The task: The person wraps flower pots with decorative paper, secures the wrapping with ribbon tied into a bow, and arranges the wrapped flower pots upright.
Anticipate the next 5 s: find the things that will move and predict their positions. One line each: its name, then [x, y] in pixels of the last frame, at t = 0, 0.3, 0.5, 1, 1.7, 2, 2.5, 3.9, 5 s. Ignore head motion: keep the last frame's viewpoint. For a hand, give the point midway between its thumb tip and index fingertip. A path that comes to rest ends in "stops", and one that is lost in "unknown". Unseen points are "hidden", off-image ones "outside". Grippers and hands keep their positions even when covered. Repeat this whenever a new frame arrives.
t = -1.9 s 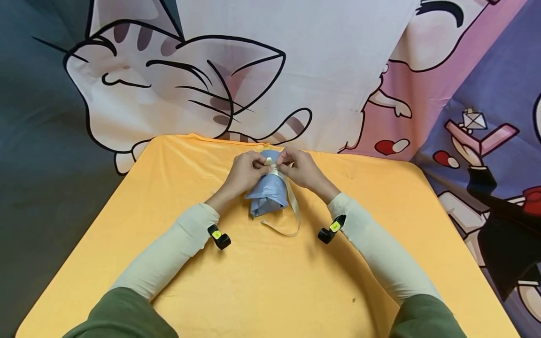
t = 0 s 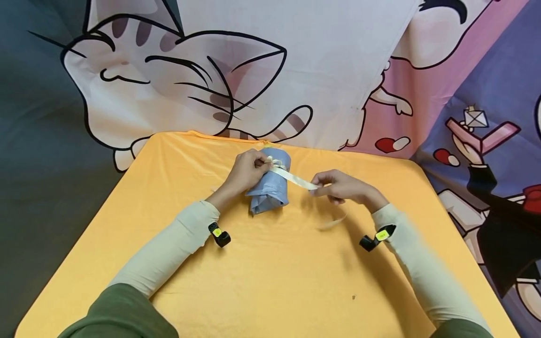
pale yellow ribbon: [281, 172] [280, 170] [278, 169] [273, 164] [272, 162] [273, 163] [273, 164] [276, 166] [274, 169]
left hand: [271, 165] [271, 165] [271, 165] [271, 165] [270, 164] [271, 164] [272, 165] [262, 164] [256, 169]
right hand: [312, 192] [315, 184] [289, 174] [275, 168] [274, 161] [272, 159] [273, 162] [293, 170] [292, 174]

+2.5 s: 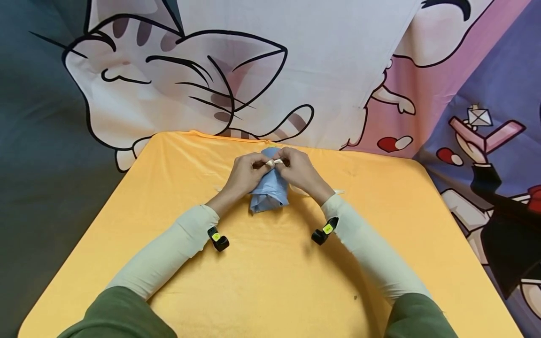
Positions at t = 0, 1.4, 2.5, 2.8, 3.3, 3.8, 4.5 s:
left hand: [273, 164] [263, 163] [257, 169] [257, 170] [252, 160] [266, 167] [268, 173]
right hand: [274, 161] [294, 169] [293, 174] [292, 175] [300, 167] [290, 167] [276, 176]

